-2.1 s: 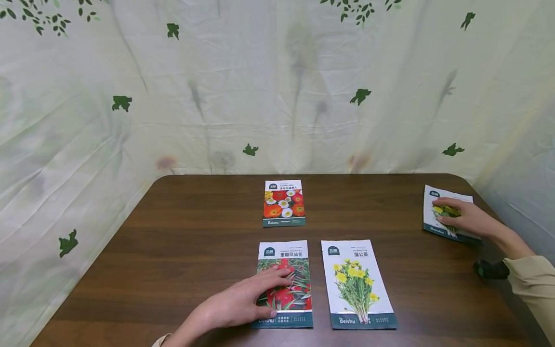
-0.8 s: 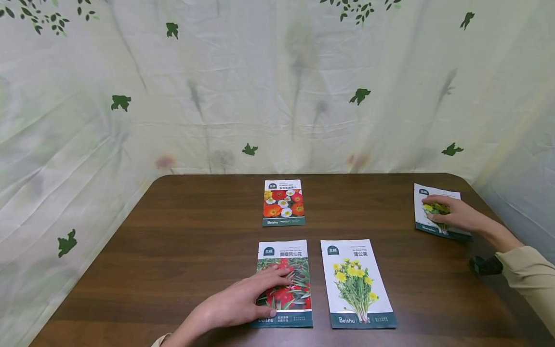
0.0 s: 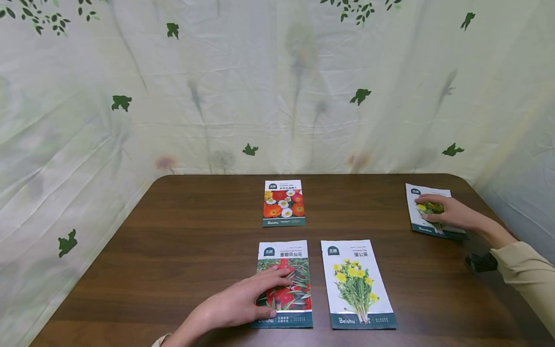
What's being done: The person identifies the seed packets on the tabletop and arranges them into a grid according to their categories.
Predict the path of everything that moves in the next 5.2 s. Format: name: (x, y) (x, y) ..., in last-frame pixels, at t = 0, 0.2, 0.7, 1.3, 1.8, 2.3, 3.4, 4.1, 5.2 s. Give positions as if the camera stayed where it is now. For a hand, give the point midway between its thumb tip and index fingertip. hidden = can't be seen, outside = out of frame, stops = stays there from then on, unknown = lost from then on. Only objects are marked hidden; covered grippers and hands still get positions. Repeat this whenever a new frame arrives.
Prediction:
yellow dandelion seed packet: (434, 211) (432, 211) (430, 210) (422, 208) (417, 207) (416, 206) (408, 204) (406, 204) (399, 202)
right hand: (409, 210) (408, 209) (405, 209) (399, 207) (395, 205) (392, 205) (386, 205) (384, 204) (376, 203)

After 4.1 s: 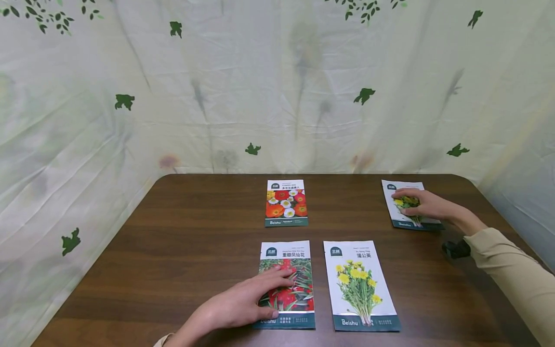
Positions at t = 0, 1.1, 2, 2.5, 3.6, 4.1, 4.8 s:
yellow dandelion seed packet: (410, 204) (403, 203) (397, 202) (394, 203) hidden (387, 202) (385, 202)
right hand: (387, 204) (380, 204) (375, 203) (372, 203) unknown

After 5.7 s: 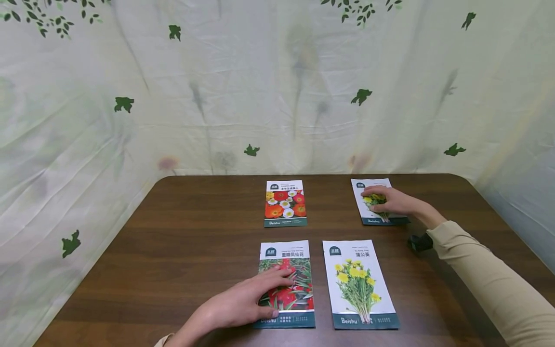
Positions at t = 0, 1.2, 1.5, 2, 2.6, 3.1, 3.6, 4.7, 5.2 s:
yellow dandelion seed packet: (378, 201) (374, 201) (372, 201) (370, 201) (366, 201) (362, 200) (360, 201) (355, 201) (353, 201)
right hand: (357, 202) (353, 202) (351, 202) (348, 202) (346, 202) (342, 202) (339, 201) (335, 201) (334, 201)

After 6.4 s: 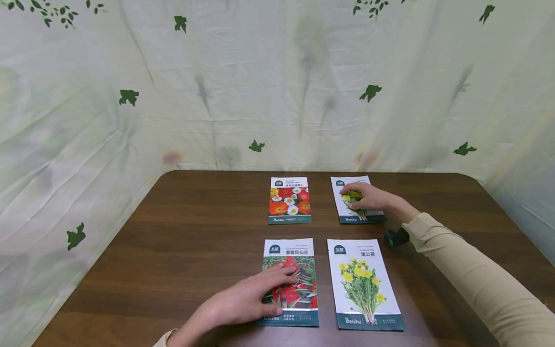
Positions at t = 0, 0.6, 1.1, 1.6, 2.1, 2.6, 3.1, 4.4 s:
yellow dandelion seed packet: (356, 200) (354, 200) (352, 199) (350, 199) (347, 199) stops
right hand: (336, 199) (334, 199) (331, 199) (330, 198) (328, 199) stops

